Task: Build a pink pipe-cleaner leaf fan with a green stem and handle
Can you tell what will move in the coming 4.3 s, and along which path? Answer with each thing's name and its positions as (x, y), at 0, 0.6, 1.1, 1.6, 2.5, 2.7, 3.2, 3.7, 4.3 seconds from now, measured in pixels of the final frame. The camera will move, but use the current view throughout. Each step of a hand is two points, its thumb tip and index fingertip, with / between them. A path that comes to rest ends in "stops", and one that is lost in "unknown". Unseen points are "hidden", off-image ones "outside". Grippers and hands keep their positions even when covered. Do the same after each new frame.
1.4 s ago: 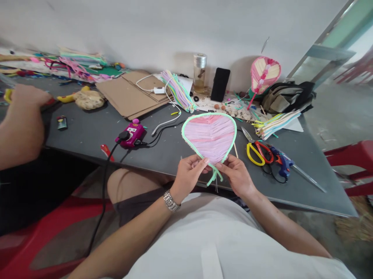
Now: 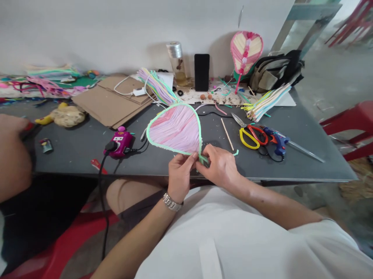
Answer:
pink pipe-cleaner leaf fan with green rim: (177, 129) (176, 132) (177, 135) (173, 129) (176, 128) (172, 128) (168, 127) (171, 130) (165, 129)
right hand: (198, 160)/(205, 160) (209, 160)/(203, 163) (203, 165)/(201, 168) (200, 159)/(202, 162) (200, 164)/(205, 163) (200, 163)/(205, 163) (196, 163)/(203, 164) (192, 165)/(204, 167) (196, 161)/(200, 165)

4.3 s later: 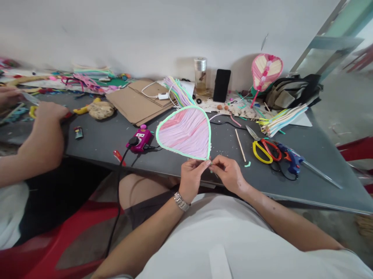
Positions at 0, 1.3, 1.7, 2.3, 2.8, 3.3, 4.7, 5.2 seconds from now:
pink pipe-cleaner leaf fan with green rim: (186, 133) (199, 124) (199, 125) (199, 130) (201, 132) stops
right hand: (210, 166)/(214, 171) (206, 168)/(208, 171) (208, 170)/(207, 172) (205, 172)/(210, 177) (206, 173)/(210, 179) (235, 122)/(233, 119) (231, 125)/(233, 123) (229, 127)/(232, 126)

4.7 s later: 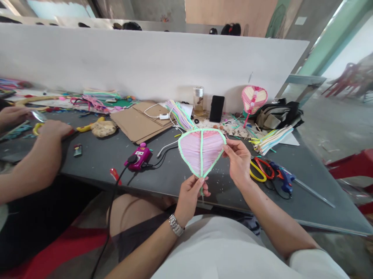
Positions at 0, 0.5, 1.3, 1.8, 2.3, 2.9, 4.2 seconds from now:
pink pipe-cleaner leaf fan with green rim: (202, 152) (200, 152) (195, 149) (199, 148) (199, 148) (196, 145) (193, 149)
left hand: (206, 177)/(208, 181) (203, 177)/(207, 182) (198, 174)/(200, 183) (203, 175)/(204, 179) (203, 173)/(202, 176) stops
right hand: (225, 145)/(227, 143) (223, 147)/(226, 146) (206, 163)/(209, 164) (208, 161)/(211, 163) (201, 167)/(204, 168) (201, 171)/(203, 170) (199, 173)/(202, 174)

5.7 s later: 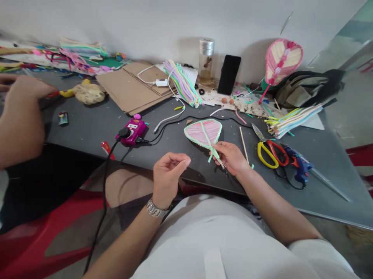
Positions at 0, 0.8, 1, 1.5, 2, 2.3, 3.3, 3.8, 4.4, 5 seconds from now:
left hand: (189, 161)/(184, 164) (207, 183)/(210, 184) (208, 185)/(211, 186) (205, 185)/(211, 187) (202, 187)/(211, 188) (202, 175)/(203, 179) (199, 171)/(195, 169) (202, 175)/(197, 173) (202, 173)/(207, 172) (200, 173)/(204, 174)
right hand: (211, 146)/(216, 151) (209, 181)/(210, 180) (210, 184)/(213, 183) (210, 186)/(215, 187) (211, 186)/(215, 188) (213, 186)/(215, 189) (206, 178)/(206, 175) (210, 176)/(210, 181) (210, 174)/(204, 172) (214, 182)/(211, 183)

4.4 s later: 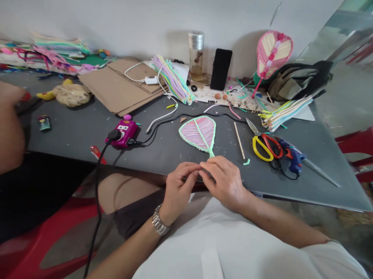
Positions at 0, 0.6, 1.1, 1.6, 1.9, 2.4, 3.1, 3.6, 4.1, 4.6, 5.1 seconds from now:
left hand: (198, 171)/(204, 170) (196, 171)/(201, 171) (206, 182)/(210, 181) (204, 186)/(215, 179) (200, 186)/(206, 177) (187, 166)/(187, 171) (199, 181)/(205, 178) (181, 170)/(178, 167) (173, 167)/(170, 166) (184, 163)/(185, 156) (205, 150)/(212, 151)
right hand: (206, 172)/(201, 170) (211, 179)/(208, 180) (215, 178)/(209, 180) (212, 176)/(212, 180) (207, 177)/(209, 182) (202, 182)/(199, 181) (209, 175)/(204, 180) (205, 189)/(205, 194) (197, 195)/(202, 202) (213, 157)/(216, 156) (210, 162)/(216, 161)

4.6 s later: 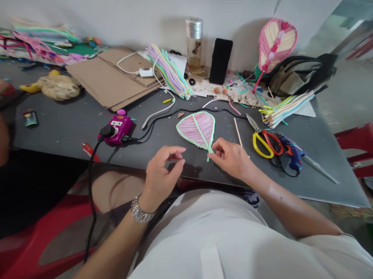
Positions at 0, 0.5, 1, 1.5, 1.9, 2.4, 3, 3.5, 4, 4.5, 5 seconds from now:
pink pipe-cleaner leaf fan with green rim: (198, 130) (197, 126) (200, 120) (197, 92) (211, 87) (206, 90) (208, 90) (209, 89) (212, 97) (211, 97) (211, 94)
left hand: (182, 160)/(183, 153) (204, 147)/(211, 148) (205, 141)/(210, 138) (224, 115)/(223, 124) (228, 109)/(229, 115) (222, 113)/(224, 117) (223, 121)/(222, 117) (224, 121)/(222, 119) (225, 117)/(226, 122) (226, 122)/(227, 123) (223, 124)/(226, 123)
right hand: (212, 155)/(215, 153) (210, 159)/(215, 158) (220, 141)/(222, 145) (224, 134)/(222, 138) (228, 121)/(228, 126) (226, 130)/(223, 128) (225, 129)/(223, 129) (222, 125)/(223, 131) (223, 126)/(224, 133) (224, 127)/(227, 133) (221, 133)/(224, 135)

